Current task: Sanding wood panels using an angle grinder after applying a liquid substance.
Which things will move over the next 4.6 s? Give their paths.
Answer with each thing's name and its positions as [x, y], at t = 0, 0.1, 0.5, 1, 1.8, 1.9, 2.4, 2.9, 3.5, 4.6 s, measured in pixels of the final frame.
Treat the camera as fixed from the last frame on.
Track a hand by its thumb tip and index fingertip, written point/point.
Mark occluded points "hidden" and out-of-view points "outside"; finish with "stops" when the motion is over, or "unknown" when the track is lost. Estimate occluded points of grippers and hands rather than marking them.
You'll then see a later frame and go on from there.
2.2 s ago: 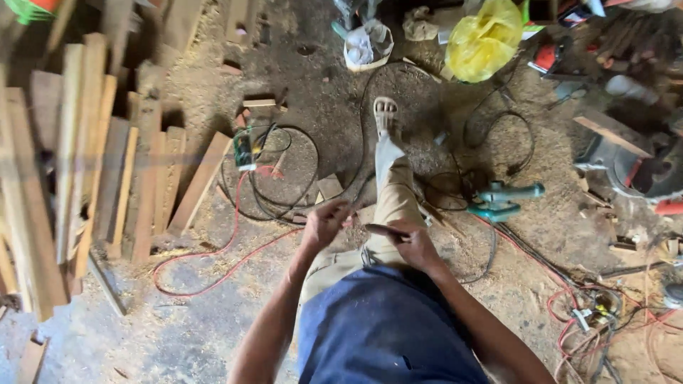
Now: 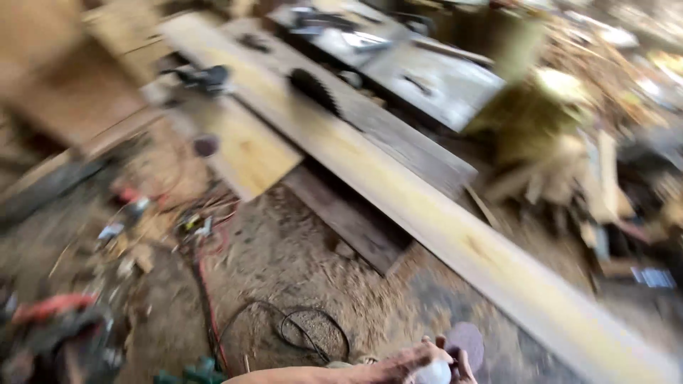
white plastic glue bottle: hidden hidden [300, 240] [158, 141] [189, 106] [191, 102] [186, 100] [185, 99] [199, 95] [187, 106]
red sanding disc with olive backing: hidden [451, 309] [422, 234] [283, 153] [252, 145] [250, 146] [239, 145] stops

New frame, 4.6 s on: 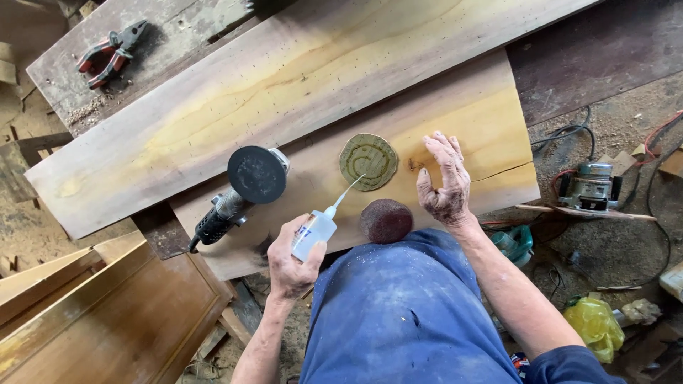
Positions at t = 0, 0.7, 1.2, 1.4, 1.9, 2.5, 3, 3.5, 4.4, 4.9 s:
white plastic glue bottle: [314, 234] [187, 192] [186, 121] stops
angle grinder: [232, 205] [232, 205] [232, 205] [244, 198] [332, 245] [346, 222] [355, 226] [357, 222] stops
left hand: [323, 242]/[307, 217] [212, 200]/[190, 166] [240, 200]/[201, 174] [262, 206]/[234, 183] [319, 286]/[339, 264] [356, 255]/[356, 237] [351, 248]/[358, 228] [347, 241]/[359, 224] stops
right hand: [424, 166]/[426, 144] [422, 168]/[423, 144] [424, 165]/[424, 142] [419, 167]/[420, 145] [347, 253]/[337, 232] [348, 240]/[352, 218] [369, 243]/[368, 221] [372, 241]/[369, 219] [369, 239]/[366, 216] [368, 238]/[366, 215]

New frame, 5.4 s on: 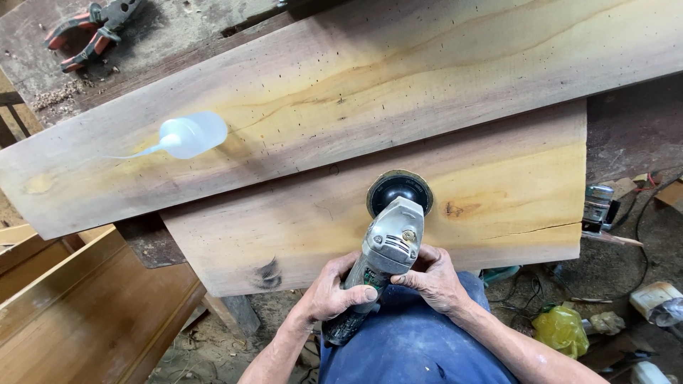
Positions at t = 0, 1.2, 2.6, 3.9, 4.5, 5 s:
red sanding disc with olive backing: [399, 181] [399, 181] [399, 181] [383, 191] [390, 248] [363, 233]
angle grinder: [380, 258] [375, 258] [368, 259] [378, 309] outside [337, 358]
left hand: [376, 291]/[383, 266] [386, 286]/[381, 266] [375, 282]/[370, 262] [404, 358]/[390, 316] outside outside
right hand: [392, 281]/[387, 250] [368, 193]/[379, 215] [367, 180]/[378, 208] [414, 230]/[414, 212] [454, 359]/[440, 329] [384, 266]/[341, 255]

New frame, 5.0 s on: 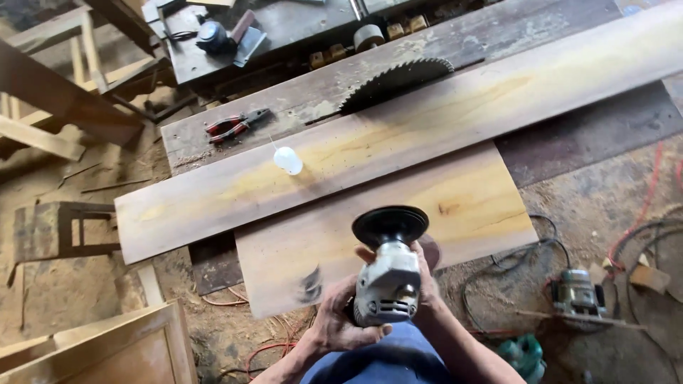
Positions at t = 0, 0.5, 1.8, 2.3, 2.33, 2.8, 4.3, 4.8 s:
red sanding disc with olive backing: [390, 221] [389, 234] [416, 197] [530, 238] [526, 241] [494, 270] [586, 364] [535, 311]
angle grinder: [385, 286] [375, 295] [425, 254] [495, 297] [499, 300] [500, 337] outside [540, 369]
left hand: [386, 323]/[381, 289] [366, 330]/[367, 281] [420, 292]/[405, 250] [441, 330]/[438, 299] [440, 330]/[440, 300] [484, 295]/[484, 298] [396, 268]/[406, 260] [402, 270]/[405, 261]
right hand: [408, 229]/[377, 234] [402, 258]/[398, 241] [399, 296]/[406, 266] [483, 273]/[484, 279] [483, 278]/[483, 283] [469, 331]/[486, 322] [560, 374]/outside [547, 370]/[528, 353]

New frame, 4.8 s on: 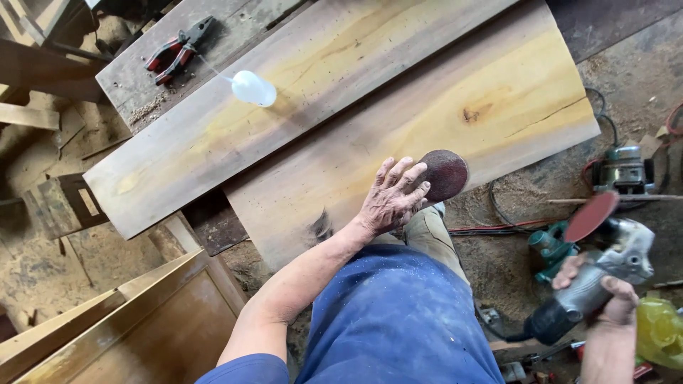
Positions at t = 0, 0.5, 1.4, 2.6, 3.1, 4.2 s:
red sanding disc with olive backing: [590, 217] [482, 186] [471, 180] [463, 181] [466, 184] hidden
angle grinder: [594, 282] [516, 246] [507, 239] [500, 235] [504, 241] [646, 218]
left hand: [425, 197]/[428, 186] [425, 197]/[428, 183] [428, 198]/[430, 180] [428, 197]/[431, 181] [428, 198]/[430, 181] [401, 223]/[401, 216]
right hand: [604, 284]/[579, 265] [530, 236]/[493, 226] [516, 224]/[481, 216] [511, 223]/[477, 215] [510, 226]/[476, 218] [651, 206]/[641, 194]

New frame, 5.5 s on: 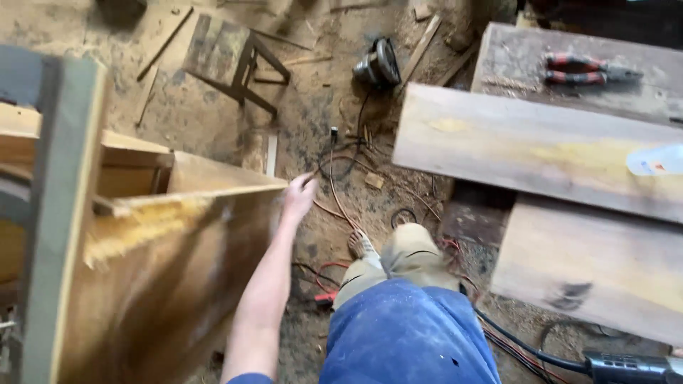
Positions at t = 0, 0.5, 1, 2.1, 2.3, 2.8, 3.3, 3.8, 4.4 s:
red sanding disc with olive backing: hidden hidden hidden [339, 199] [343, 180] [377, 153] [383, 146] [379, 148] [386, 147]
worn dark maroon sanding disc: [309, 178] [374, 61] hidden hidden hidden hidden hidden hidden hidden
angle grinder: hidden hidden [389, 317] [310, 154] [319, 131] [350, 108] [365, 93] [362, 94] [370, 96]
left hand: [314, 180]/[313, 175] [385, 63]/[388, 56] [447, 145]/[458, 163] [439, 174]/[455, 174] [435, 176]/[452, 181] [438, 194]/[456, 191] stops

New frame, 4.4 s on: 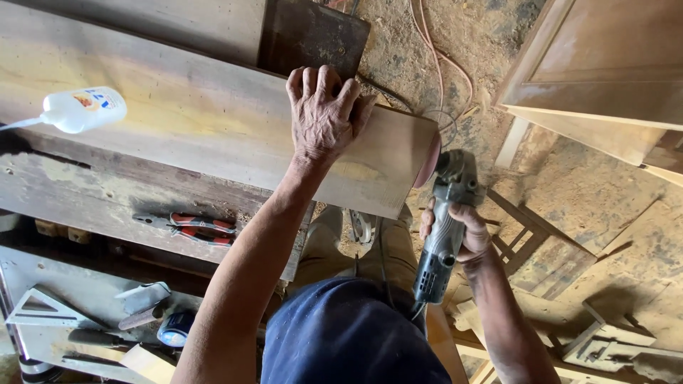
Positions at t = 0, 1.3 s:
red sanding disc with olive backing: [428, 160] [403, 206]
angle grinder: [445, 230] [421, 264]
right hand: [450, 213]/[434, 206] [424, 251]/[408, 243]

